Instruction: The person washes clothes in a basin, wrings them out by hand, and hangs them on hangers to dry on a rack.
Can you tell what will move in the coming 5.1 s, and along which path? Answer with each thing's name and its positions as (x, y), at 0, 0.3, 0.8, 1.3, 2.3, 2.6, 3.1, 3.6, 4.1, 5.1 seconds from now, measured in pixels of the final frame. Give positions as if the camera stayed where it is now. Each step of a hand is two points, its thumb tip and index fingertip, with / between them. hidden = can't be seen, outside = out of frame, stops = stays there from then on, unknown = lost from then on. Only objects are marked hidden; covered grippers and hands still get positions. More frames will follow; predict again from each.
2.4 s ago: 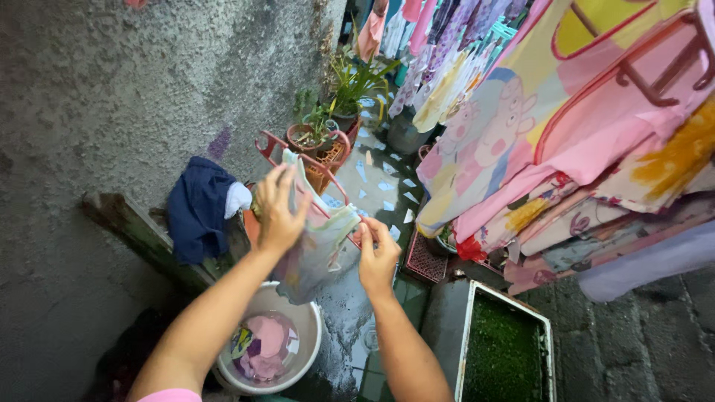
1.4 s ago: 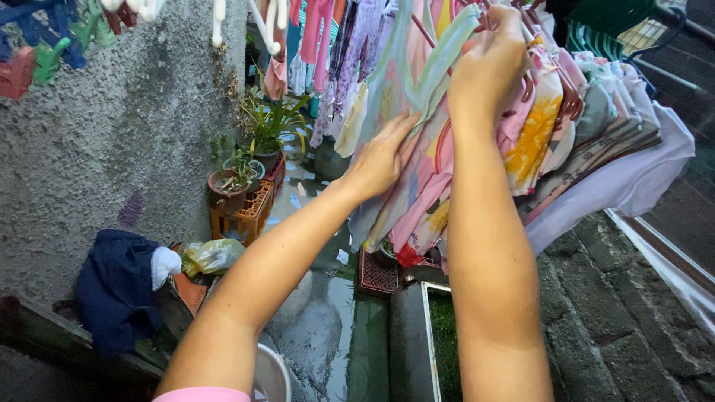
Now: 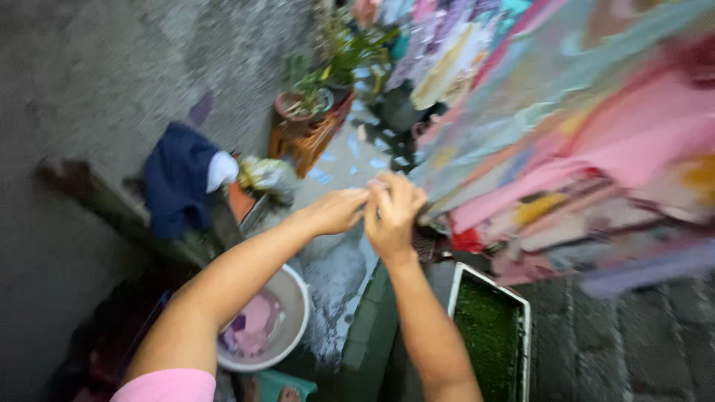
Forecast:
yellow tank top with blue trim: hidden hidden (230, 307) hidden hidden hidden (246, 316) (244, 285) (269, 293) (365, 202)
left hand: (364, 215)/(376, 194) (287, 260)/(292, 247) (248, 316)/(255, 308) (250, 312)/(250, 309) (245, 314)/(243, 309) (248, 311)/(244, 309) (243, 311)/(238, 302) (265, 301)/(258, 288) (291, 302)/(292, 283) (372, 205)/(357, 203)
right hand: (371, 195)/(371, 185) (295, 253)/(296, 250) (269, 313)/(268, 313) (272, 318)/(268, 307) (238, 327)/(236, 318) (248, 326)/(243, 311) (247, 311)/(248, 307) (258, 285)/(249, 272) (298, 272)/(268, 291) (383, 196)/(359, 191)

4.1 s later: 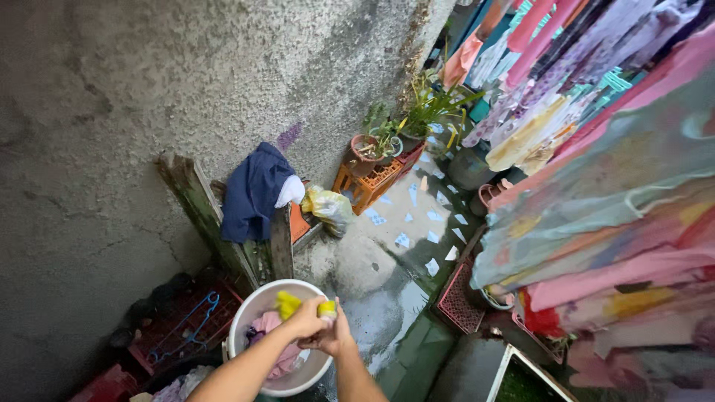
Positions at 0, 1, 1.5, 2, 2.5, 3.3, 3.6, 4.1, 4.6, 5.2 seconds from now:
yellow tank top with blue trim: (307, 306) (413, 245) (439, 236) (437, 241) (437, 241) (415, 252) (406, 257) (418, 274) (392, 243) (377, 271)
left hand: (325, 319)/(330, 302) (418, 248)/(405, 243) (458, 232)/(445, 234) (462, 229)/(449, 237) (451, 230)/(436, 231) (393, 198)/(387, 197) (390, 217)/(387, 204) (401, 243)/(389, 235) (375, 201)/(376, 189) (419, 251)/(433, 233)
right hand: (337, 292)/(307, 302) (430, 243)/(409, 234) (456, 231)/(430, 224) (449, 242)/(434, 235) (458, 241)/(439, 234) (480, 230)/(476, 229) (463, 221)/(458, 217) (454, 238)/(455, 220) (466, 249)/(460, 236) (404, 249)/(400, 248)

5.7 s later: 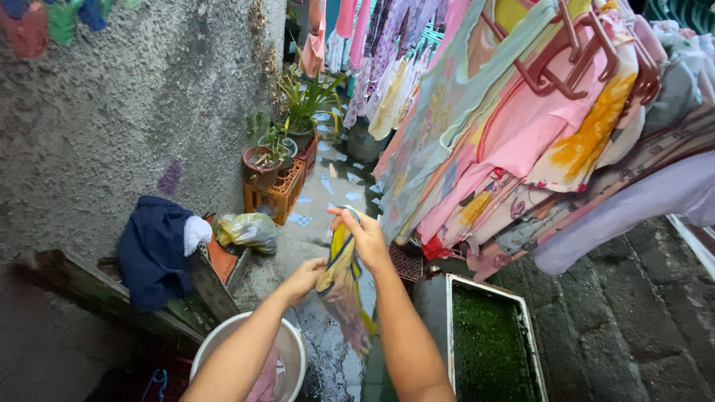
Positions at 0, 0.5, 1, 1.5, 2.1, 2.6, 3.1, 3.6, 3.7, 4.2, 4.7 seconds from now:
yellow tank top with blue trim: (344, 285) (330, 247) (314, 267) (314, 259) (319, 256) (311, 266) (313, 283) (314, 292) (317, 293) (322, 273) (309, 282)
left hand: (331, 272)/(338, 265) (292, 218)/(284, 218) (286, 227)/(293, 222) (259, 239)/(274, 226) (270, 244)/(283, 210) (268, 245)/(289, 217) (274, 257)/(282, 254) (278, 255)/(291, 236) (279, 251)/(289, 241) (276, 247)/(293, 223) (270, 236)/(278, 219)
right hand: (345, 213)/(332, 215) (379, 225)/(370, 227) (367, 254)/(355, 245) (359, 255)/(365, 237) (348, 252)/(373, 220) (343, 272)/(371, 238) (344, 284)/(378, 253) (346, 284)/(379, 254) (346, 286)/(377, 254) (347, 273)/(383, 240) (352, 261)/(377, 232)

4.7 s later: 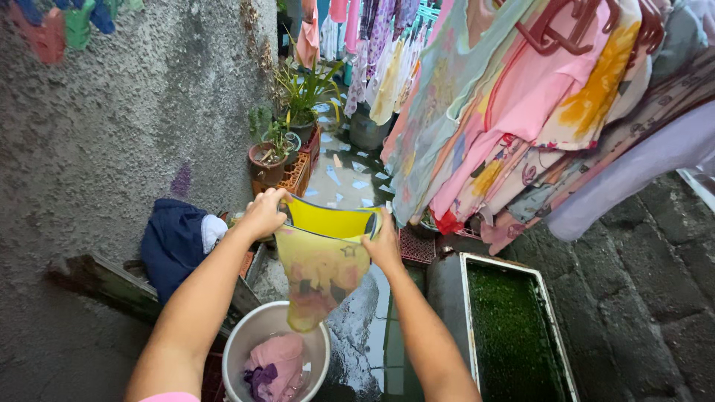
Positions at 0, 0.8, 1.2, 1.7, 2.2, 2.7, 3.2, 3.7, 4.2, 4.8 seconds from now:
yellow tank top with blue trim: (322, 257) (306, 244) (245, 235) (196, 233) (182, 257) (211, 233) (222, 245) (225, 242) (231, 227) (238, 224)
left hand: (281, 215)/(287, 198) (274, 180)/(280, 176) (244, 168)/(248, 159) (184, 152)/(185, 146) (176, 155)/(176, 149) (203, 146)/(201, 140) (225, 147)/(225, 144) (234, 141)/(231, 140) (228, 132)/(230, 125) (231, 139)/(233, 122)
right hand: (362, 236)/(385, 205) (353, 215)/(348, 202) (257, 156)/(247, 139) outside outside outside outside outside outside outside

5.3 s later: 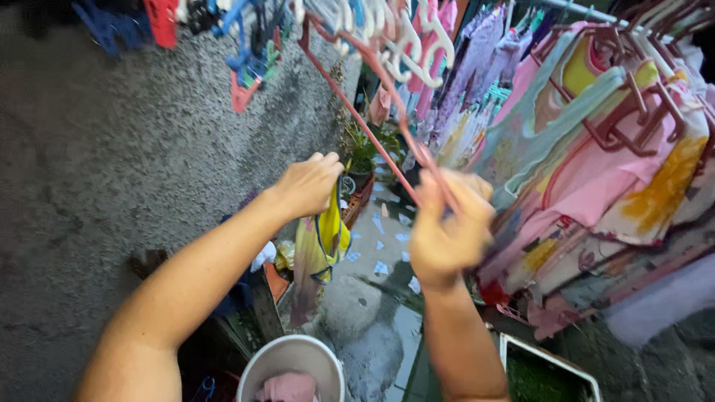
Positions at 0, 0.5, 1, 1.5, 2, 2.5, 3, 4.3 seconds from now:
yellow tank top with blue trim: (318, 246) (319, 252) (320, 252) (317, 259) (312, 280) (324, 302) (326, 338) (350, 305)
pink plastic hanger: (380, 106) (410, 122) (411, 118) (417, 190) (377, 265) (379, 264) (390, 289) (353, 264)
left hand: (326, 190)/(332, 178) (327, 204)/(332, 193) (327, 202)/(334, 188) (322, 209)/(329, 195) (324, 247)/(327, 231) (335, 258)/(334, 250) (348, 282)/(342, 278) (327, 264)/(317, 260)
right hand: (430, 179)/(443, 175) (473, 210)/(489, 208) (473, 214)/(494, 214) (492, 271)/(511, 270) (442, 290)/(448, 285) (437, 278)/(441, 276) (355, 319)/(353, 313) (393, 256)/(394, 258)

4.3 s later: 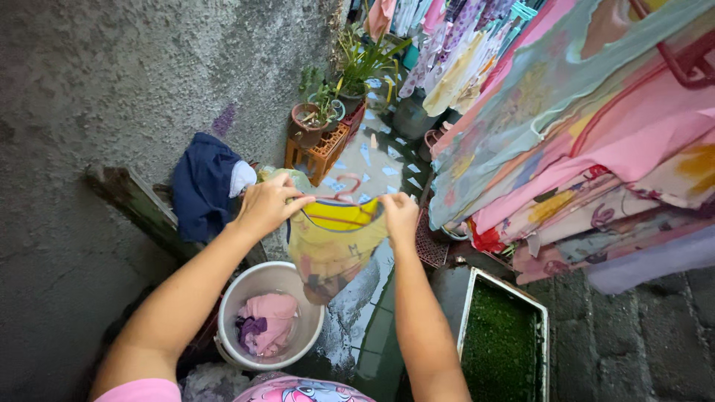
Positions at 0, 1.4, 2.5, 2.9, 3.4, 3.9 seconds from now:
yellow tank top with blue trim: (333, 246) (318, 216) (364, 217) (396, 201) (511, 113) (521, 127)
pink plastic hanger: (338, 204) (331, 165) (407, 165) (434, 147) (648, 54) (701, 41)
left hand: (310, 203)/(300, 198) (349, 238)/(329, 205) (309, 197)/(310, 177) (390, 241)/(384, 203) (489, 182)/(514, 129) (499, 156)/(547, 117)
right hand: (383, 198)/(383, 200) (392, 216)/(388, 208) (467, 231)/(464, 223) (470, 216)/(471, 206) (642, 118)/(651, 108) (676, 60)/(709, 49)

